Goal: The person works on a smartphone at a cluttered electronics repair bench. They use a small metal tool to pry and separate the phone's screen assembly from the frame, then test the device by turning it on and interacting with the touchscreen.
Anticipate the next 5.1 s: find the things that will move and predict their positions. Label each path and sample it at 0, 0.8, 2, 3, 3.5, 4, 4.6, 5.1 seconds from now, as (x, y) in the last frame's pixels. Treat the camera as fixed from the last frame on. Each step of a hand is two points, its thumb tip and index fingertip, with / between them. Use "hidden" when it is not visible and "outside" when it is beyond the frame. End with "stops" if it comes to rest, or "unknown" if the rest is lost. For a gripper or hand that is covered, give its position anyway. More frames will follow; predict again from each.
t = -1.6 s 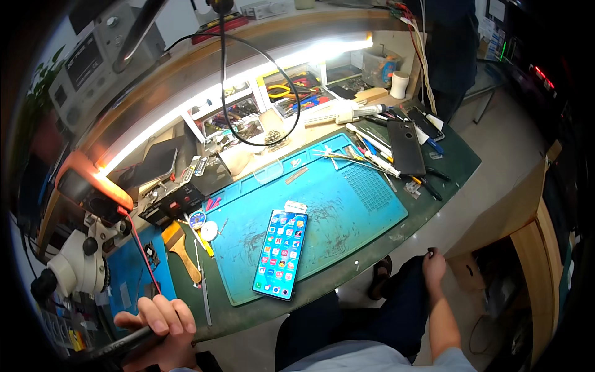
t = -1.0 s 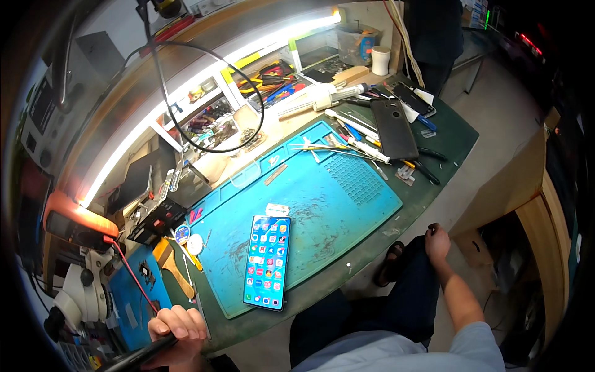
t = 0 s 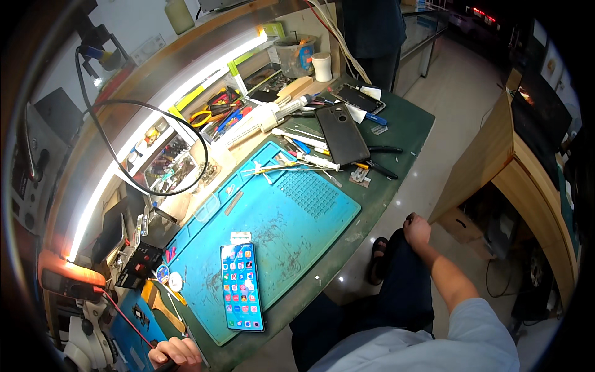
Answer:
double-edge razor blade: (241, 238) (241, 238) (241, 238) (238, 239) (235, 216) (232, 190) (254, 210) (254, 210)
left hand: outside/(160, 354) outside/(164, 352) outside outside outside outside outside outside
right hand: (409, 220)/(409, 220) (408, 221)/(410, 221) (414, 217)/(418, 216) (252, 234)/(255, 229) (246, 232)/(254, 229) (237, 184)/(235, 180) (248, 192)/(247, 185) (233, 225)/(231, 219)

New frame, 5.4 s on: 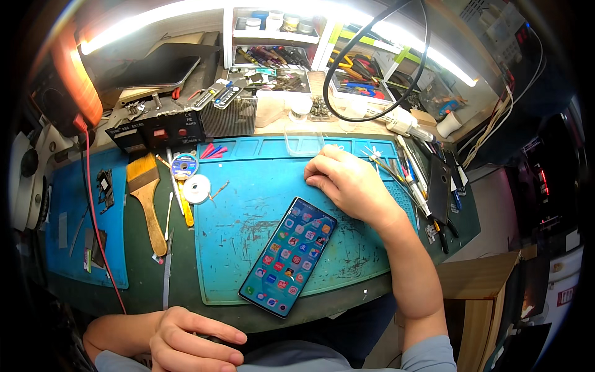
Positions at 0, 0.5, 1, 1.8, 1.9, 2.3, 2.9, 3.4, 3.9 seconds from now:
black smartphone with call screen: hidden hidden hidden (120, 203) (120, 204) (123, 199) (123, 191) (123, 192) (109, 208)
left hand: outside outside outside (88, 250)/(186, 211) (85, 251)/(179, 207) (88, 243)/(176, 196) (88, 229)/(167, 189) (89, 234)/(165, 188) (74, 265)/(160, 206)
right hand: (314, 181)/(315, 177) (336, 154)/(336, 149) (314, 182)/(309, 169) (329, 175)/(313, 169) (329, 174)/(313, 168) (324, 173)/(312, 168) (319, 175)/(314, 166) (323, 169)/(317, 163) (319, 165)/(315, 155)

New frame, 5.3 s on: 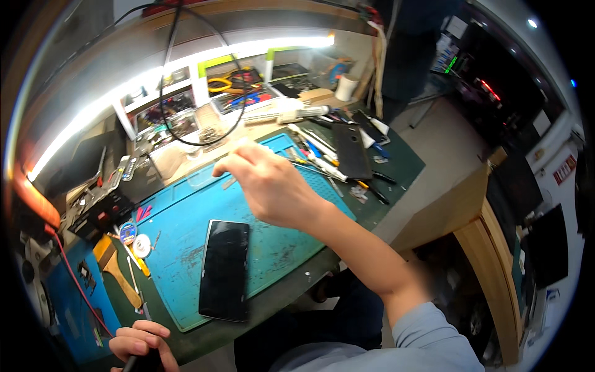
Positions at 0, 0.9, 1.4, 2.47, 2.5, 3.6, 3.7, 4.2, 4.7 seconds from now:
black smartphone with call screen: (144, 363) (159, 356) (168, 352) (173, 352) (173, 352) (177, 354) stops
left hand: (166, 350)/(138, 352) outside outside outside outside outside outside outside outside
right hand: (245, 182)/(226, 174) (372, 261)/(376, 253) (390, 250)/(388, 241) (274, 151)/(270, 145) (274, 149)/(270, 144) (283, 142)/(280, 138) (282, 139)/(280, 134) (269, 153)/(277, 147) (269, 156)/(279, 149)

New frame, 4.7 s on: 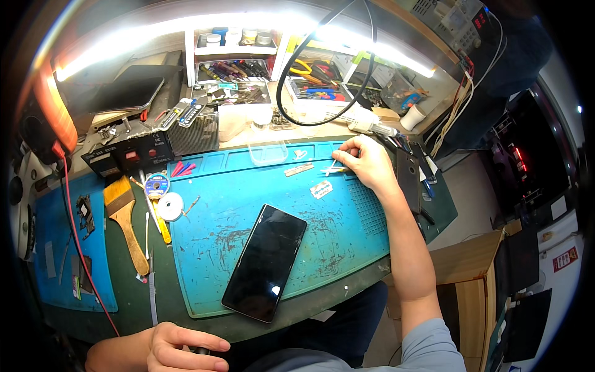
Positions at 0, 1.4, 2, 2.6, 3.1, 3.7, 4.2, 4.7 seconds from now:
black smartphone with call screen: (199, 351) (199, 353) (200, 355) (206, 363) (205, 358) (204, 352) (204, 353) hidden
white cotton swab: (331, 165) (327, 167) (331, 162) (331, 162) (331, 162) (329, 162) (341, 127) (346, 141)
right hand: (334, 157)/(344, 153) (333, 165)/(336, 160) (372, 131)/(371, 121) (427, 282)/(430, 273) (409, 199)/(407, 181) (338, 160)/(339, 156) (347, 142)/(346, 134) (346, 140)/(347, 125)

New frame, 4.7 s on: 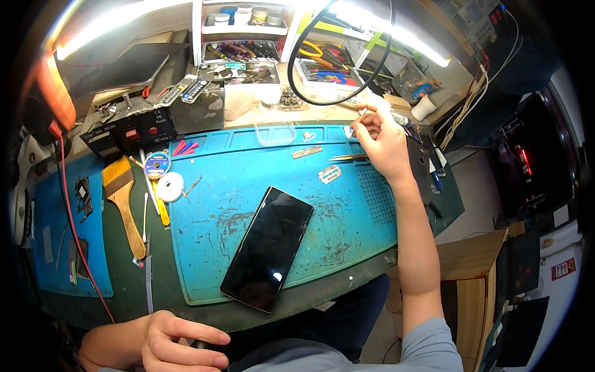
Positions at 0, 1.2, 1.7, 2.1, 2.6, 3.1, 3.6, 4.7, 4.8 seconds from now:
white cotton swab: (356, 125) (357, 122) (357, 128) (357, 128) (368, 111) (357, 127) stops
right hand: (356, 125)/(357, 109) (352, 127)/(353, 118) (350, 130)/(349, 121) (352, 131)/(352, 122) (370, 114)/(368, 107) (359, 120)/(357, 115) stops

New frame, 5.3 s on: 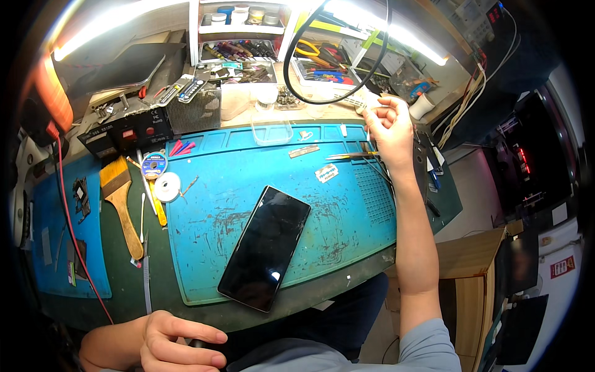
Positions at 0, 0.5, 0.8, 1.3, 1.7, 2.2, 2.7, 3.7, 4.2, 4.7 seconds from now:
black smartphone with call screen: (195, 343) (192, 350) (191, 357) (194, 353) (193, 346) stops
double-edge razor blade: (326, 173) (326, 173) (326, 173) (326, 173) (326, 173) (325, 176) (307, 166) (306, 164) (306, 152) (306, 150)
white cotton swab: (370, 108) (269, 212) (156, 233) (148, 228) stops
right hand: (368, 112)/(375, 103) (265, 192)/(251, 179) (160, 210)/(156, 201) (319, 114)/(329, 142) (331, 138)/(332, 137) (332, 180)/(332, 166) (312, 167)/(314, 159) (312, 170)/(313, 163) (311, 160)/(312, 153) (316, 157)/(316, 150)

